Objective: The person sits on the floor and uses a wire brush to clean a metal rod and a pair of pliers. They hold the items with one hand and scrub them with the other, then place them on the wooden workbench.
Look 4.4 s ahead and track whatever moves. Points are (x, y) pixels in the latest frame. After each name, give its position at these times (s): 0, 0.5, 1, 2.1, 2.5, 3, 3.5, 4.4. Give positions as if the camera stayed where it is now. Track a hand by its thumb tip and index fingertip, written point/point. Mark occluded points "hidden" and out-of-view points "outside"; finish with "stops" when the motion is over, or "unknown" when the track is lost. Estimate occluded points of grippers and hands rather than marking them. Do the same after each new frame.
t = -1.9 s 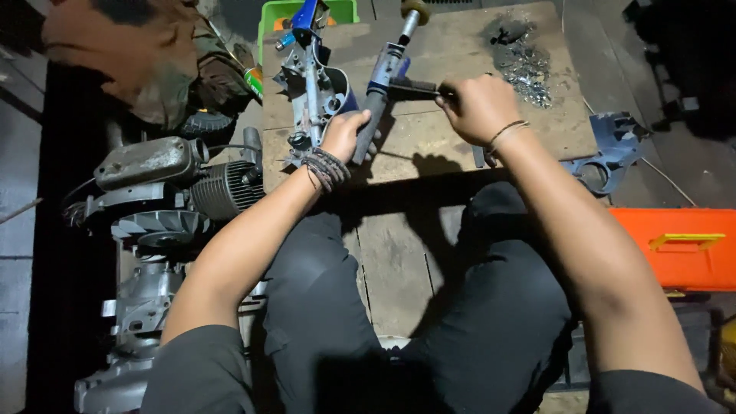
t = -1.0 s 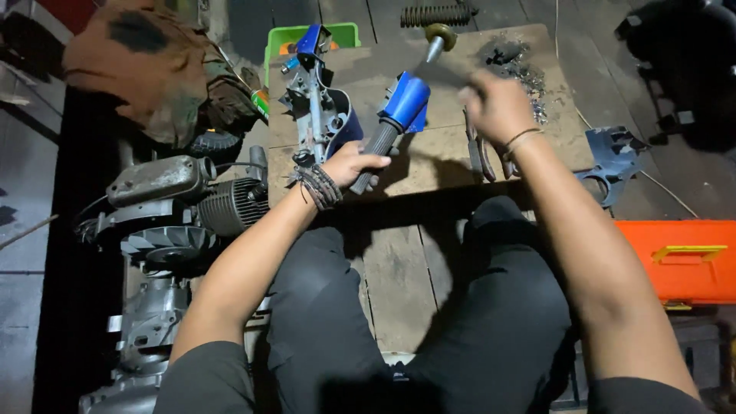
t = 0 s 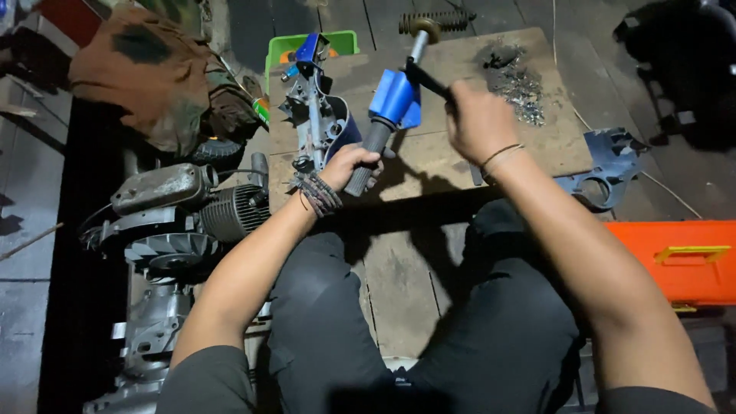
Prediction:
handlebar tube with blue housing and gray grip: (393, 100) (378, 88) (377, 95) (379, 107) (383, 115) (376, 116) (378, 114) (399, 115)
black wire brush: (436, 87) (433, 83) (422, 108) (456, 89) (422, 136) (469, 94) (457, 111) (455, 96)
left hand: (370, 154)/(383, 156) (365, 142)/(371, 143) (367, 150)/(366, 154) (356, 163)/(365, 163) (357, 169)/(361, 172) (354, 166)/(356, 166) (355, 167)/(357, 164) (378, 183)/(373, 168)
right hand: (453, 108)/(460, 99) (450, 103)/(456, 100) (431, 124)/(440, 131) (476, 94)/(481, 92) (442, 121)/(446, 122) (494, 97)/(496, 101) (457, 108)/(466, 115) (467, 116)/(473, 113)

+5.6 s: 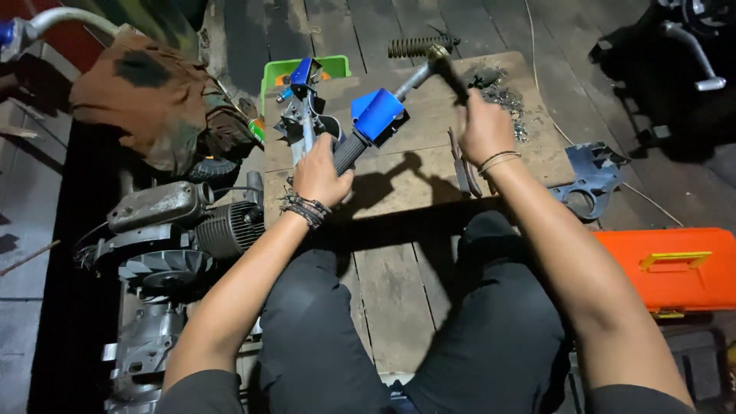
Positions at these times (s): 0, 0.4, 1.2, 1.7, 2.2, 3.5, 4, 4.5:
handlebar tube with blue housing and gray grip: (377, 116) (379, 120) (382, 119) (379, 120) (379, 121) (377, 123) (374, 124) (359, 145)
black wire brush: (453, 79) (453, 84) (430, 124) (454, 109) (434, 127) (449, 89) (465, 73) (472, 96)
left hand: (349, 170)/(336, 146) (357, 164)/(338, 150) (359, 156)/(339, 149) (354, 165)/(333, 147) (359, 167)/(343, 145) (352, 158)/(335, 139) (352, 159)/(333, 140) (339, 162)/(319, 148)
right hand: (462, 111)/(468, 105) (461, 115)/(467, 112) (439, 139)/(438, 131) (453, 122)/(462, 114) (437, 137)/(438, 130) (454, 118)/(460, 117) (472, 107)/(463, 101) (474, 112)/(474, 106)

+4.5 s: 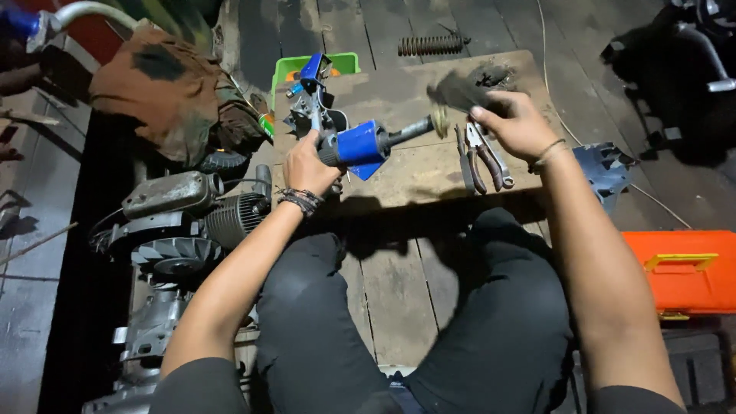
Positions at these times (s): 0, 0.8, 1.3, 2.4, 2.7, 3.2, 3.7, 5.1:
handlebar tube with blue housing and gray grip: (362, 145) (353, 146) (352, 140) (356, 146) (360, 147) (366, 138) (389, 133) (392, 142)
black wire brush: (474, 98) (484, 95) (476, 86) (492, 84) (461, 93) (455, 95) (469, 73) (443, 110)
left hand: (342, 161)/(323, 147) (317, 168)/(310, 151) (340, 165)/(317, 154) (344, 176)/(345, 184) (353, 184)/(350, 181) (359, 169)/(359, 177) (385, 162)/(382, 185) (381, 146)/(387, 178)
right hand: (476, 114)/(476, 108) (486, 112)/(485, 112) (475, 105)/(471, 103) (500, 100)/(504, 91) (469, 109)/(463, 106) (467, 110)/(467, 103) (480, 95)/(480, 74) (443, 129)/(451, 127)

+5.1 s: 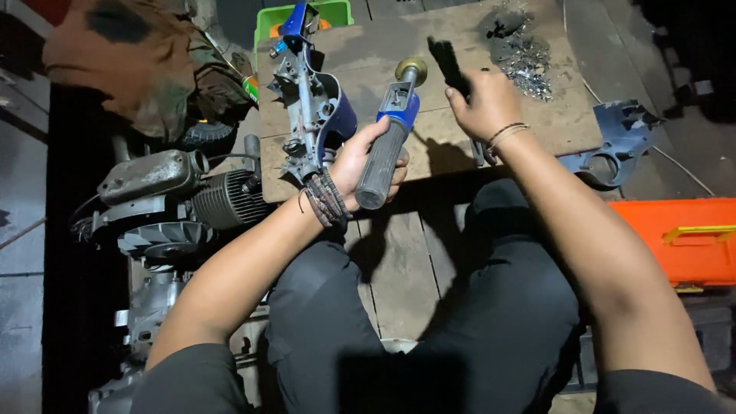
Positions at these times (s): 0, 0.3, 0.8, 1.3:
handlebar tube with blue housing and gray grip: (397, 113) (387, 101) (383, 102) (385, 109)
black wire brush: (453, 72) (441, 118) (454, 77) (470, 61)
left hand: (385, 118)/(392, 154) (375, 111)/(388, 154) (371, 113)/(384, 155) (376, 118)/(377, 155)
right hand: (453, 94)/(461, 91) (451, 142)/(460, 131) (453, 98)/(464, 98) (466, 81)/(476, 78)

